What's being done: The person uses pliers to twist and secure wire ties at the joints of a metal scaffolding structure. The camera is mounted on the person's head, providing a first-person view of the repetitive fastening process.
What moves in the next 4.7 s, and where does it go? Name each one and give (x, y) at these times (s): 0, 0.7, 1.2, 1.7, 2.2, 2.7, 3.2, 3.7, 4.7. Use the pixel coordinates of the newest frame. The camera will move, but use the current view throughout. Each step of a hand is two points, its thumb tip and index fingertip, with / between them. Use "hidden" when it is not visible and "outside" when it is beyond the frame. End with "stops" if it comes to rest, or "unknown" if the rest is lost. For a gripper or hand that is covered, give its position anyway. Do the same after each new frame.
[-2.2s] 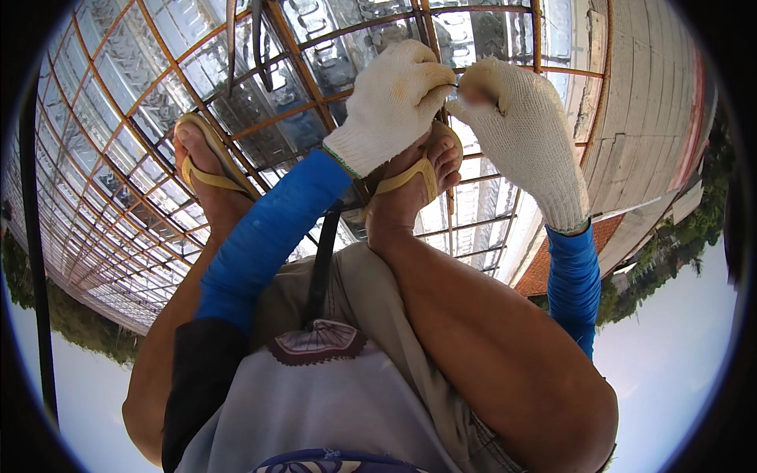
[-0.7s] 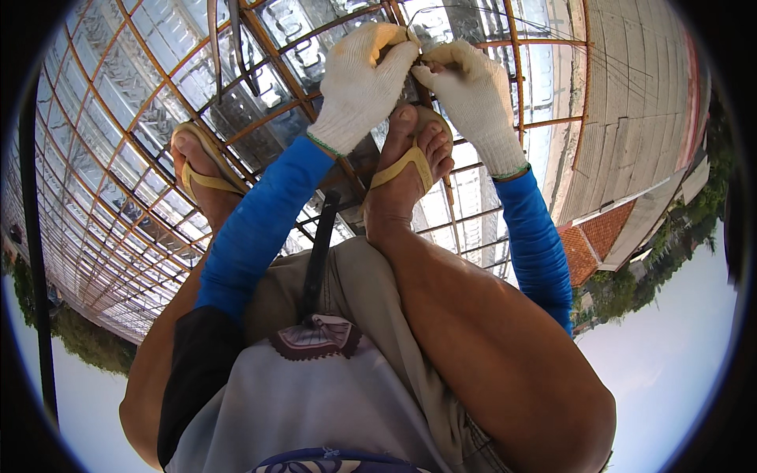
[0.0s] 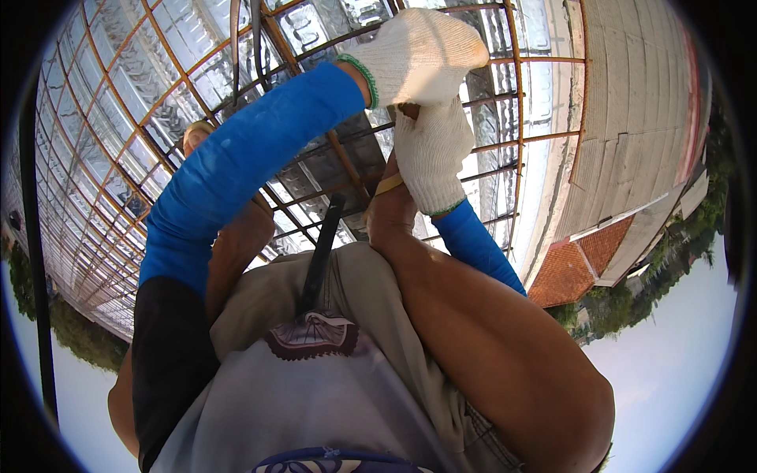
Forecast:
dark steel pincer pliers: (246, 26) (246, 26) (246, 26) (246, 26) (369, 55) (497, 123) (441, 99) (445, 101) (462, 104)
thin tie wire: hidden hidden hidden hidden hidden (448, 81) (448, 81) (436, 77) (432, 77)
left hand: (468, 74)/(477, 62) (500, 114)/(518, 104) (497, 100)/(509, 92) (269, 24)/(233, 12) (241, 14)/(236, 2) (505, 143)/(514, 148) (424, 108)/(470, 128) (429, 115)/(482, 140) (439, 106)/(501, 122)
right hand: (406, 109)/(425, 93) (380, 151)/(380, 139) (379, 139)/(384, 118) (381, 127)/(390, 94) (387, 130)/(396, 96) (538, 190)/(541, 141) (517, 139)/(498, 93) (509, 174)/(499, 121) (497, 182)/(496, 165)

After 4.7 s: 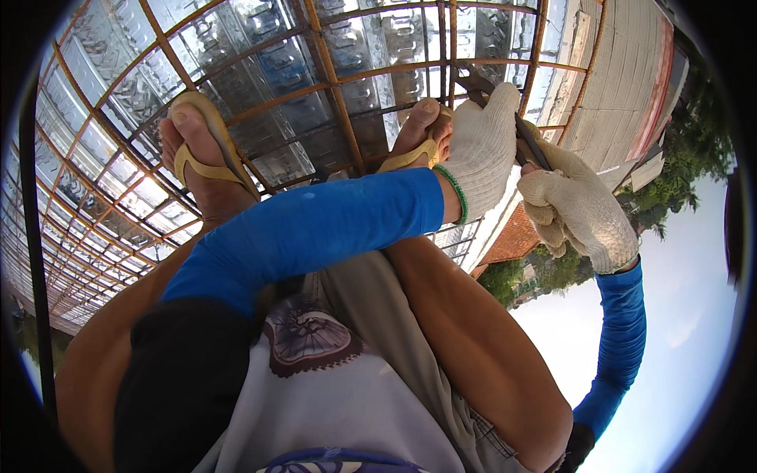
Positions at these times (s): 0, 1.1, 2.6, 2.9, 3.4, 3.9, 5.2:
dark steel pincer pliers: (511, 116) (508, 102) (515, 118) (514, 109) (513, 107) (508, 97) (515, 118)
left hand: (459, 97)/(509, 115) (444, 77)/(453, 61) (478, 73)/(508, 105) (492, 61)/(515, 87) (481, 64)/(511, 81) (472, 45)/(502, 69) (500, 60)/(514, 91)
right hand: (521, 183)/(509, 160) (559, 140)/(558, 102) (528, 148)/(530, 165) (538, 174)/(551, 132) (538, 161)/(542, 153) (541, 147)/(554, 124) (531, 160)/(546, 130)

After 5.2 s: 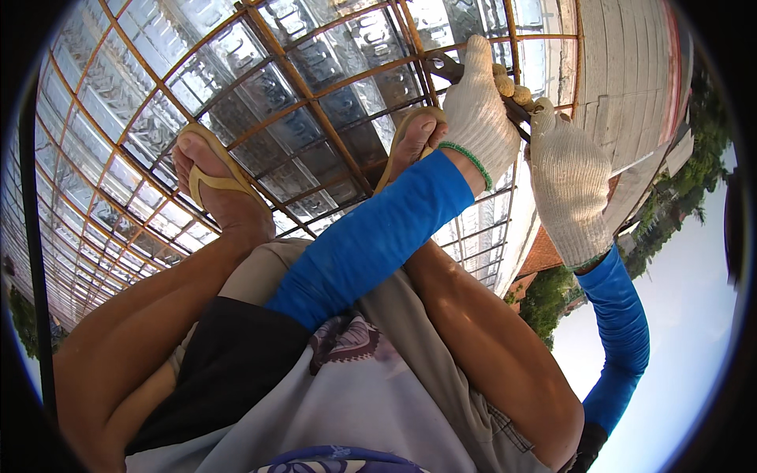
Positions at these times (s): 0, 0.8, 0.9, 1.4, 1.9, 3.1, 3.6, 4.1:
dark steel pincer pliers: (498, 98) (488, 108) stops
left hand: (474, 43)/(498, 73) (457, 48)/(482, 74) (459, 49)/(481, 78) (466, 45)/(486, 78) (464, 46)/(491, 76) (471, 45)/(490, 76) (456, 47)/(484, 69) (456, 48)/(484, 69)
right hand: (536, 147)/(545, 109) (513, 166)/(519, 167) (509, 168)/(523, 161) (512, 159)/(524, 162) (509, 168)/(514, 163) (516, 150)/(531, 134) (499, 146)/(512, 151) (508, 151)/(517, 141)

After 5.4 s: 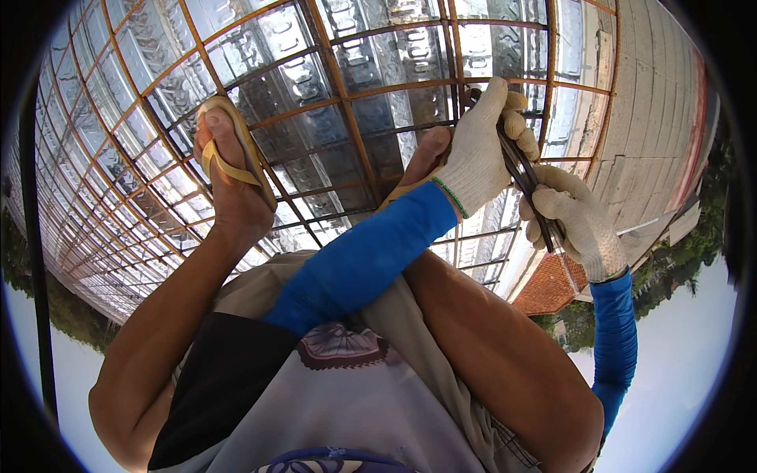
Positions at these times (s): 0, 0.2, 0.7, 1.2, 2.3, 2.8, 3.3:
right hand: (534, 195)/(524, 183) (536, 195)/(527, 181) (525, 205)/(525, 194) (532, 201)/(529, 186) (519, 189)/(528, 172) (519, 200)/(524, 189) (524, 188)/(517, 202)

